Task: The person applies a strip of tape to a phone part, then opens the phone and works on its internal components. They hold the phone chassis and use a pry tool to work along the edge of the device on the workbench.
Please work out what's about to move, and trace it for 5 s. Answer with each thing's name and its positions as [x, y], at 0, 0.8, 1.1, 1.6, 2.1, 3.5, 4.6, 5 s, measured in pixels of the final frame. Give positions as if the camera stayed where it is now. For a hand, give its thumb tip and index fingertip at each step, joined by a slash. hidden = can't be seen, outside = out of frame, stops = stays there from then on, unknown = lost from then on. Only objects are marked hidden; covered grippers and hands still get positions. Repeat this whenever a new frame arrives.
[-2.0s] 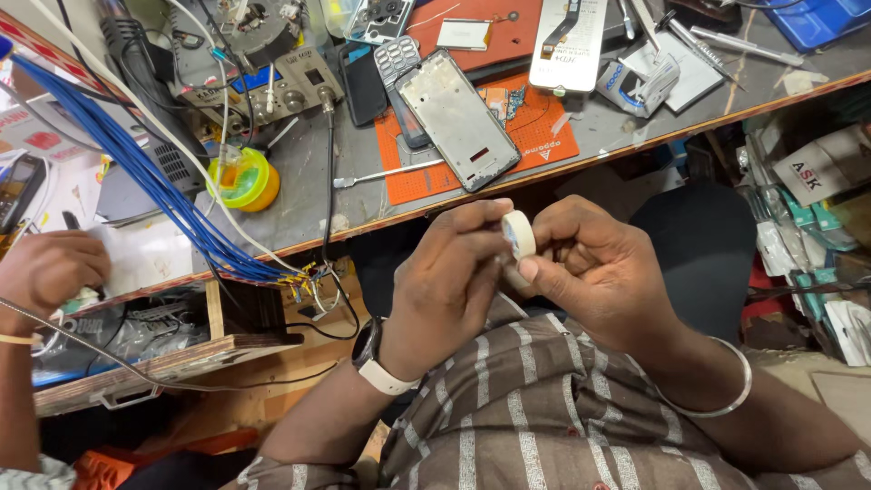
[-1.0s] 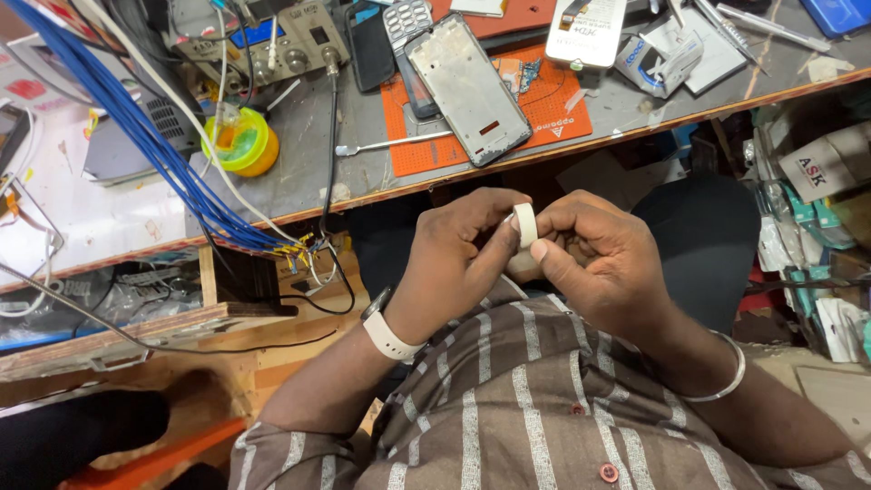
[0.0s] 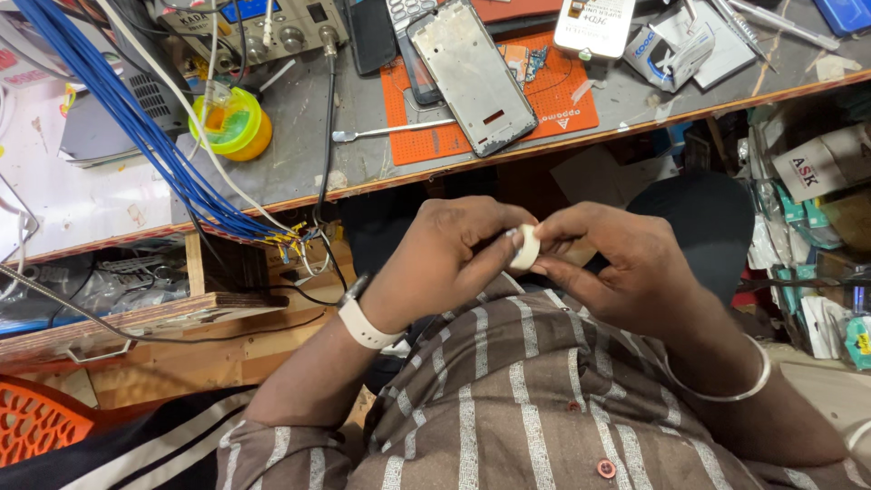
white tape roll: [525, 248] [533, 274] [526, 272] [525, 270] [538, 258] [530, 208] [530, 209] [515, 189]
left hand: [517, 239]/[530, 226] [532, 267]/[549, 256] [525, 265]/[537, 258] [516, 267]/[533, 252] [529, 253]/[542, 242] [521, 212]/[514, 206] [524, 214]/[511, 213] [505, 193]/[494, 188]
right hand: [536, 264]/[543, 235] [555, 278]/[562, 274] [545, 273]/[556, 264] [547, 275]/[551, 266] [568, 254]/[565, 251] [542, 226]/[546, 208] [545, 213]/[556, 211] [543, 195]/[548, 176]

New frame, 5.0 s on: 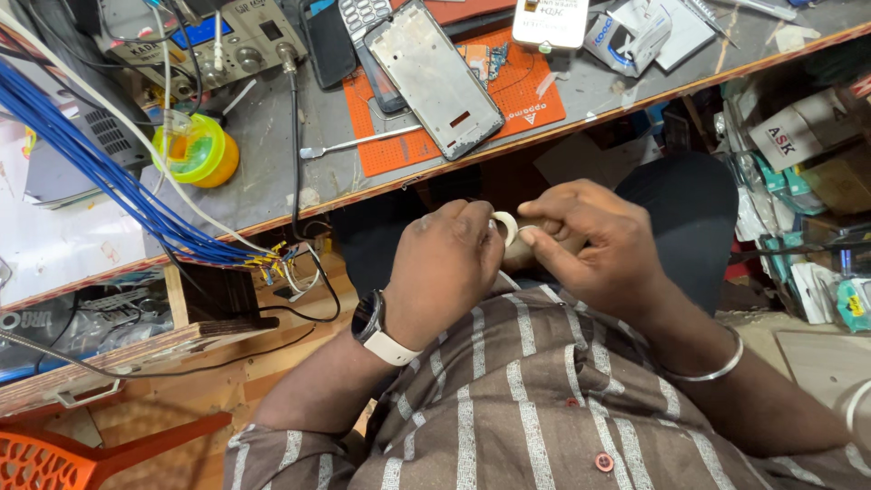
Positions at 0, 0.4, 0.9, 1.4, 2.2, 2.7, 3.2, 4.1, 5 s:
white tape roll: [504, 227] [518, 251] [518, 246] [546, 230] [528, 262] [463, 237] [492, 253] [493, 257] [501, 259]
left hand: [494, 232]/[483, 228] [512, 245]/[505, 247] [517, 236]/[517, 235] [544, 258]/[542, 236] [564, 255]/[550, 246] [506, 226]/[503, 237] [534, 252]/[526, 260] [521, 256]/[520, 231] [522, 263]/[529, 222]
right hand: [531, 233]/[534, 216] [539, 247]/[544, 239] [537, 244]/[538, 236] [585, 221]/[577, 228] [579, 252]/[563, 248] [662, 140]/[672, 139] [621, 111]/[633, 88] [541, 252]/[537, 176] [524, 244]/[514, 191]

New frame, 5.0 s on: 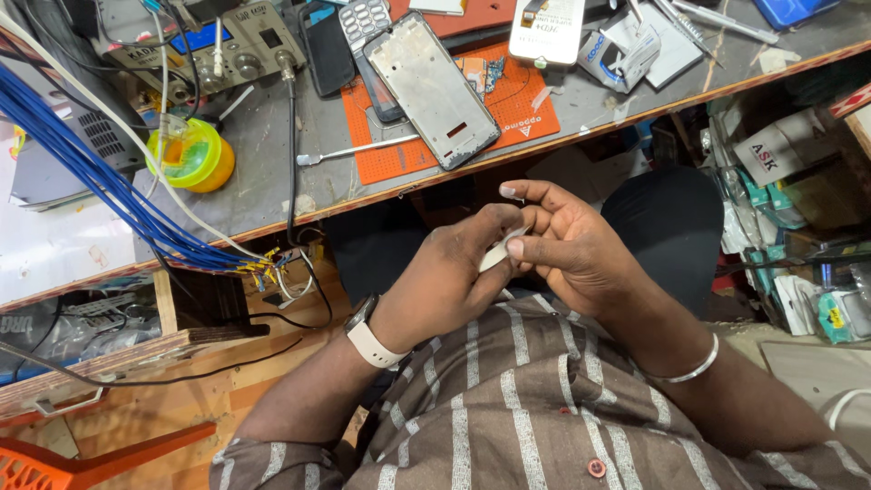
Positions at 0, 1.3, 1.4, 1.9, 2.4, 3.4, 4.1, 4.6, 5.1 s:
white tape roll: [495, 255] [519, 242] [519, 241] [507, 242] [510, 256] [422, 212] [289, 134] stops
strip of white tape: hidden [542, 221] [540, 232] [550, 235] [541, 253] hidden [525, 220] [576, 230] [522, 242]
left hand: [516, 257]/[524, 217] [530, 266]/[521, 254] [533, 267]/[524, 252] [539, 244]/[507, 247] [538, 262]/[529, 243] [440, 206]/[437, 202] [505, 238]/[499, 234] [544, 250]/[539, 243] [475, 183]/[459, 183]
right hand: [518, 241]/[508, 190] [560, 226]/[551, 163] [559, 223]/[556, 166] [581, 221]/[602, 174] [555, 250]/[581, 161] [589, 367]/[664, 281] [585, 239]/[555, 146] [571, 251]/[597, 160] [435, 253]/[458, 186]

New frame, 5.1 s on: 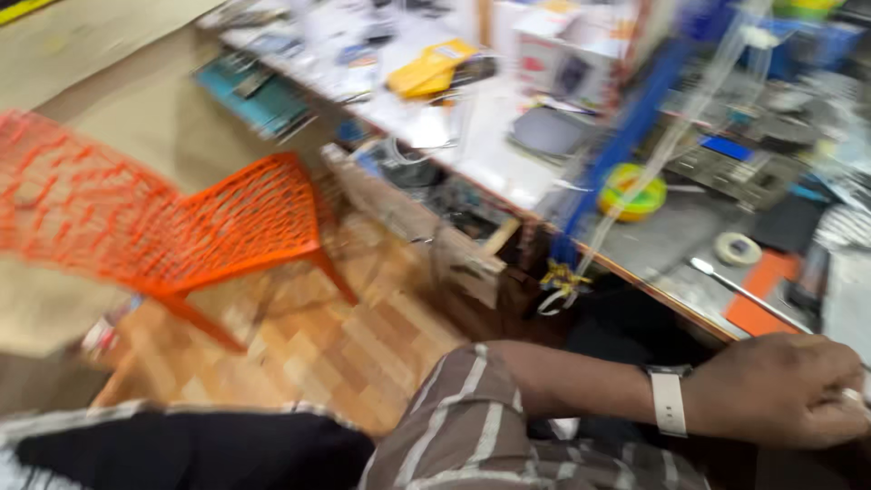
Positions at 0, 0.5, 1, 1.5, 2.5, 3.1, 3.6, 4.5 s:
strip of white tape: outside [828, 474] outside outside outside outside outside outside
left hand: [869, 435]/[835, 415] [819, 488]/[841, 449] [817, 474]/[818, 434] outside/[842, 465] outside outside outside outside/[838, 480]
right hand: [761, 435]/[860, 423] outside outside outside outside outside outside outside

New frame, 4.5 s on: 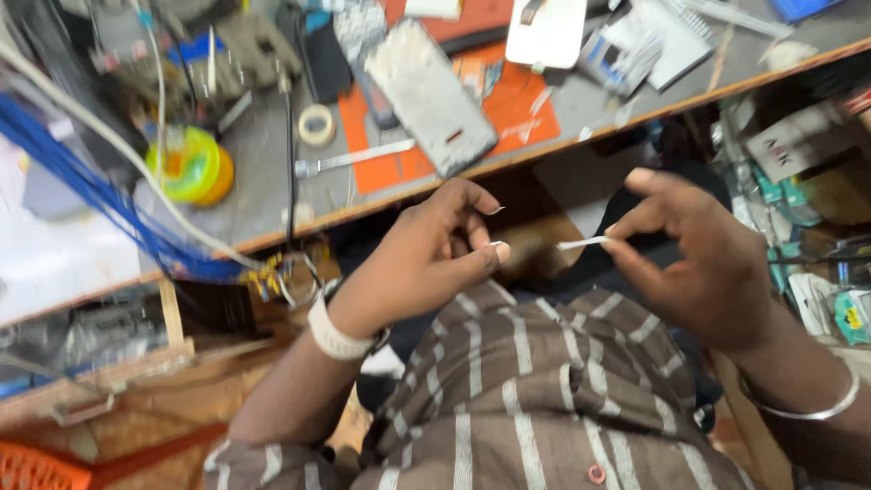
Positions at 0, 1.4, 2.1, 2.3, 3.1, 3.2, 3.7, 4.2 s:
phone display panel with flex cable: [547, 20] [568, 161] [558, 356] [555, 339] [563, 346] [564, 347] [569, 354] [563, 338]
strip of white tape: [582, 242] [653, 197] [569, 281] [573, 263] [580, 281] [582, 285] [588, 300] [574, 285]
left hand: [500, 255]/[489, 213] [574, 143]/[572, 107] [554, 308]/[545, 267] [548, 263]/[538, 255] [555, 289]/[541, 286] [559, 295]/[545, 292] [565, 312]/[551, 303] [560, 327]/[553, 269]
right hand: [618, 244]/[643, 182] [665, 219]/[680, 167] [607, 296]/[592, 225] [605, 280]/[589, 205] [616, 293]/[597, 223] [620, 296]/[596, 230] [619, 315]/[598, 243] [615, 292]/[611, 221]

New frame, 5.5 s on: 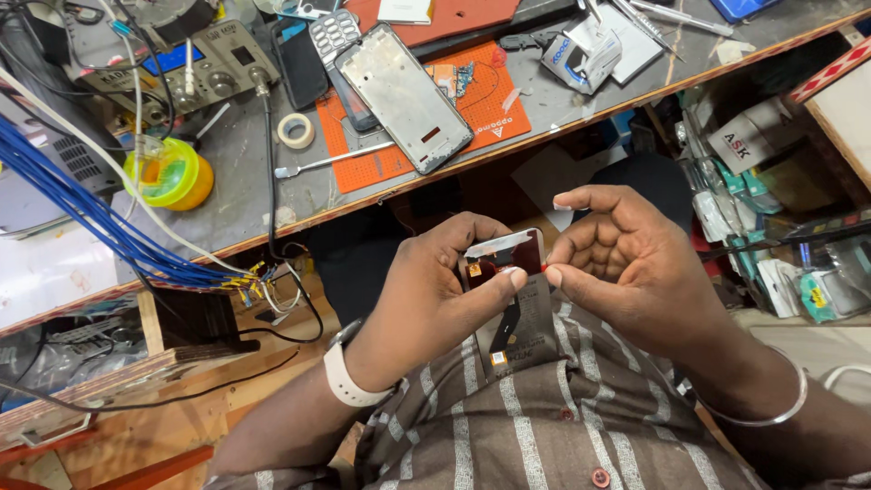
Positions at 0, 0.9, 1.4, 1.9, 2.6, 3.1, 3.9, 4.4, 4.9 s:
phone display panel with flex cable: [513, 302] [513, 295] [510, 295] [515, 282] [509, 294] [514, 290] [495, 295] [495, 303] [493, 302]
strip of white tape: [499, 245] [504, 225] [510, 228] [512, 216] [503, 226] [507, 222] [483, 230] [486, 240] [490, 239]
left hand: [518, 280]/[507, 248] [540, 260]/[516, 209] [538, 261]/[513, 225] [538, 253]/[523, 220] [518, 260]/[515, 242] [533, 245]/[500, 209] [513, 254]/[503, 226] [508, 265]/[496, 244] [511, 269]/[503, 245]
right hand: [556, 274]/[557, 203] [552, 271]/[541, 214] [546, 272]/[525, 247] [558, 258]/[572, 186] [552, 269]/[570, 211] [556, 265]/[574, 209] [534, 266]/[552, 202] [522, 280]/[527, 217] [522, 278]/[519, 234]

